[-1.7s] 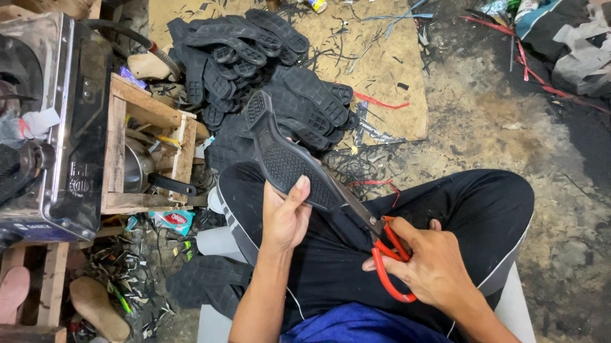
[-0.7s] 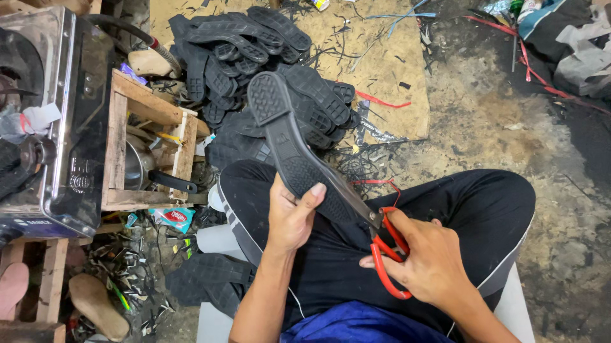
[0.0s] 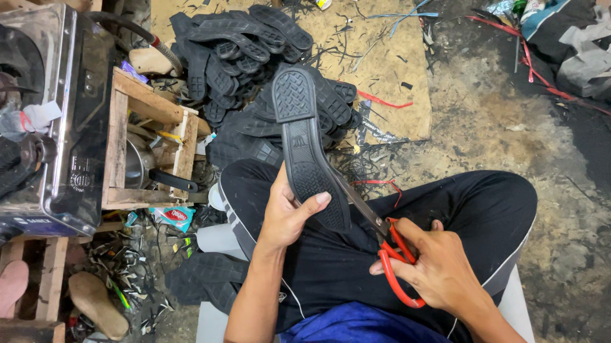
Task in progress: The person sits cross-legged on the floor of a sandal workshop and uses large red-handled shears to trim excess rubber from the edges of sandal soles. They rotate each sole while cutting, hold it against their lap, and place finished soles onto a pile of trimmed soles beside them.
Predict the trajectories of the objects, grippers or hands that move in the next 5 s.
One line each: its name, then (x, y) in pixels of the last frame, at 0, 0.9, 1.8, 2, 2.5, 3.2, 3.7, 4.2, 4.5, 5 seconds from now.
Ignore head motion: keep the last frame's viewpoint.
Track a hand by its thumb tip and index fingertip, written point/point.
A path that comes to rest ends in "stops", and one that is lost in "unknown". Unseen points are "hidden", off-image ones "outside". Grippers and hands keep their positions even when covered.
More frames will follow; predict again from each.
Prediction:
red-handled shears: (380, 226) (380, 229) (379, 220) (384, 222) (402, 221) (378, 222) (385, 217) (393, 220) (401, 230) (400, 234)
black rubber sole: (305, 154) (324, 192) (344, 220) (345, 218) (331, 225) (345, 227) (335, 213) (338, 202) (327, 196) (316, 196)
left hand: (328, 197)/(312, 149) (328, 194)/(312, 160) (333, 202)/(323, 163) (332, 198)/(318, 158) (299, 182)/(298, 159) (318, 192)/(315, 174) (329, 201)/(327, 171) (332, 202)/(336, 180) (320, 198)/(332, 176) (319, 204)/(329, 155)
right hand: (374, 267)/(393, 234) (379, 257)/(398, 251) (381, 245)/(392, 228) (381, 238)/(389, 235) (400, 252)/(395, 245) (378, 250)/(393, 219) (380, 248)/(401, 219) (386, 253)/(408, 220) (403, 266)/(425, 230) (404, 274)/(422, 232)

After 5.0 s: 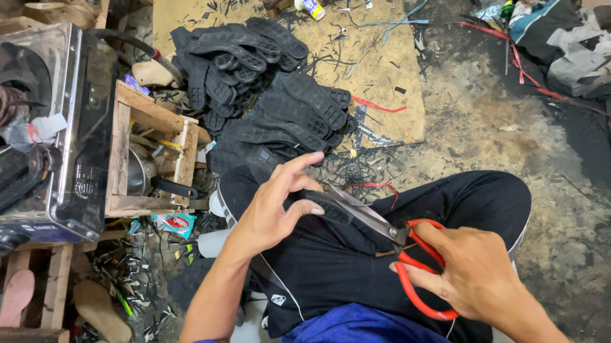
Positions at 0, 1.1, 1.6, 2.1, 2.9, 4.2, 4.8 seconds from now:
red-handled shears: (394, 234) (415, 232) (417, 224) (409, 228) (381, 232) (423, 194) (414, 195)
black rubber sole: (310, 198) (305, 199) (317, 184) (290, 178) (259, 173) (201, 300) (201, 300)
left hand: (314, 206)/(321, 158) (316, 215)/(311, 145) (321, 188)/(321, 161) (305, 190)/(294, 155) (315, 202)/(304, 178) (256, 218)/(242, 201) (325, 85)/(304, 70)
right hand: (400, 274)/(416, 232) (421, 269)/(435, 230) (408, 255)/(428, 245) (397, 256)/(407, 242) (381, 264)/(400, 226) (412, 199)/(414, 203) (401, 195)/(405, 198)

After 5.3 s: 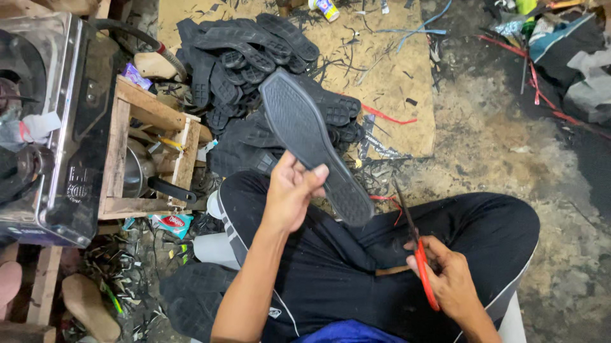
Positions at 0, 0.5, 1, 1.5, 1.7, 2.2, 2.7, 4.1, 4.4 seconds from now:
red-handled shears: (416, 243) (396, 268) (389, 265) (387, 264) (396, 259) (390, 265) (378, 232) (390, 241) (419, 243)
black rubber sole: (313, 143) (291, 178) (296, 189) (303, 194) (315, 195) (324, 218) (335, 222) (331, 229) (332, 229)
left hand: (324, 169)/(319, 142) (318, 202)/(308, 187) (322, 210)/(314, 194) (324, 217)/(318, 197) (337, 221)/(331, 196) (302, 194)/(299, 170) (328, 213)/(321, 191) (328, 226)/(333, 195) (325, 228)/(337, 200)
right hand: (408, 258)/(409, 249) (395, 297)/(404, 256) (380, 295)/(399, 276) (382, 292)/(403, 285) (388, 285)/(396, 277) (379, 295)/(390, 282) (368, 266)/(393, 229) (382, 276)/(406, 239) (408, 281)/(428, 240)

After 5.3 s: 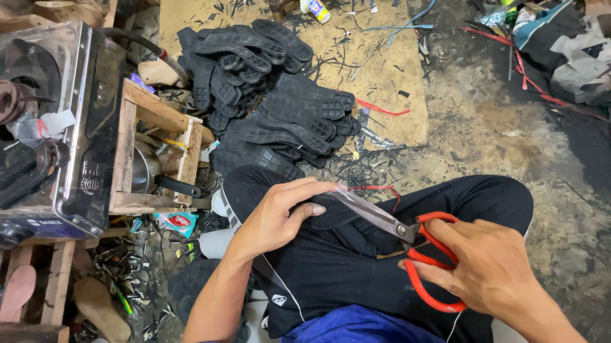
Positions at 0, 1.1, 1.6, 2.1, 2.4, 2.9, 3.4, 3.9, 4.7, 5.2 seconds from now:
red-handled shears: (403, 232) (378, 221) (373, 220) (374, 226) (373, 232) (373, 225) (373, 235) (371, 230) (367, 226) (367, 214)
black rubber sole: (329, 210) (289, 183) (292, 184) (286, 175) (281, 170) (292, 171) (290, 172) (310, 181) (323, 203) (343, 220)
left hand: (318, 210)/(341, 186) (311, 187)/(307, 172) (315, 191)/(305, 175) (308, 189)/(293, 160) (301, 183)/(280, 153) (315, 193)/(298, 158) (311, 192)/(289, 156) (318, 198)/(311, 169) (324, 210)/(313, 175) (347, 224)/(341, 186)
right hand: (414, 268)/(429, 230) (367, 261)/(390, 215) (360, 260)/(387, 213) (363, 263)/(389, 222) (364, 271)/(385, 230) (361, 265)/(385, 223) (365, 273)/(385, 233) (363, 265)/(386, 234) (368, 254)/(381, 231) (372, 240)/(386, 218)

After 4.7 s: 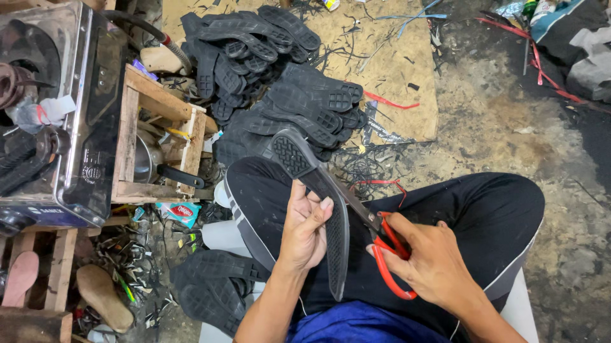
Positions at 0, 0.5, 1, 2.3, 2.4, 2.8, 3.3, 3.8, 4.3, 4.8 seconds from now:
red-handled shears: (373, 222) (374, 210) (385, 221) (405, 219) (407, 220) (400, 214) (411, 213) (407, 213) (402, 220) (441, 202)
black rubber sole: (329, 198) (349, 215) (339, 205) (336, 183) (338, 184) (338, 186) (337, 180) (336, 181) (337, 187) (329, 122)
left hand: (330, 205)/(319, 169) (353, 220)/(348, 181) (316, 187)/(314, 171) (327, 185)/(341, 162) (327, 186)/(342, 163) (332, 189)/(347, 166) (324, 187)/(343, 163) (334, 188)/(343, 171) (325, 190)/(345, 172) (283, 146)/(258, 127)
right hand: (374, 251)/(387, 227) (378, 237)/(393, 215) (372, 252)/(388, 231) (402, 256)/(431, 222) (404, 256)/(432, 224) (386, 255)/(423, 215) (414, 251)/(440, 219) (394, 252)/(428, 213) (402, 258)/(429, 225) (425, 231)/(447, 222)

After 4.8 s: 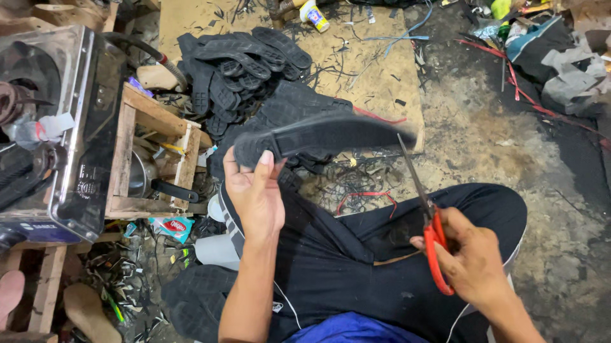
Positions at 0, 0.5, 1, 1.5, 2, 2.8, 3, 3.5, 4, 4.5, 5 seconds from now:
red-handled shears: (429, 212) (383, 216) (368, 210) (370, 221) (373, 225) (391, 225) (393, 224) (390, 224) (401, 222) (420, 232) (434, 228)
black rubber sole: (320, 136) (306, 156) (292, 166) (285, 147) (285, 145) (277, 168) (287, 195) (328, 230) (324, 229) (308, 263) (305, 271)
left hand: (276, 159)/(252, 142) (320, 185)/(314, 158) (323, 194)/(311, 162) (317, 192)/(299, 152) (316, 195)/(302, 156) (307, 189)/(300, 168) (318, 197)/(298, 190) (337, 221)/(325, 217) (333, 233)/(323, 228) (315, 262)/(312, 260) (315, 268)/(311, 269)
right hand: (415, 240)/(435, 231) (370, 255)/(394, 214) (352, 249)/(385, 204) (359, 262)/(392, 227) (365, 264)/(392, 221) (379, 256)/(391, 242) (384, 252)/(398, 242) (385, 253)/(409, 230) (398, 251)/(422, 227) (435, 256)/(450, 218) (459, 258)/(466, 219)

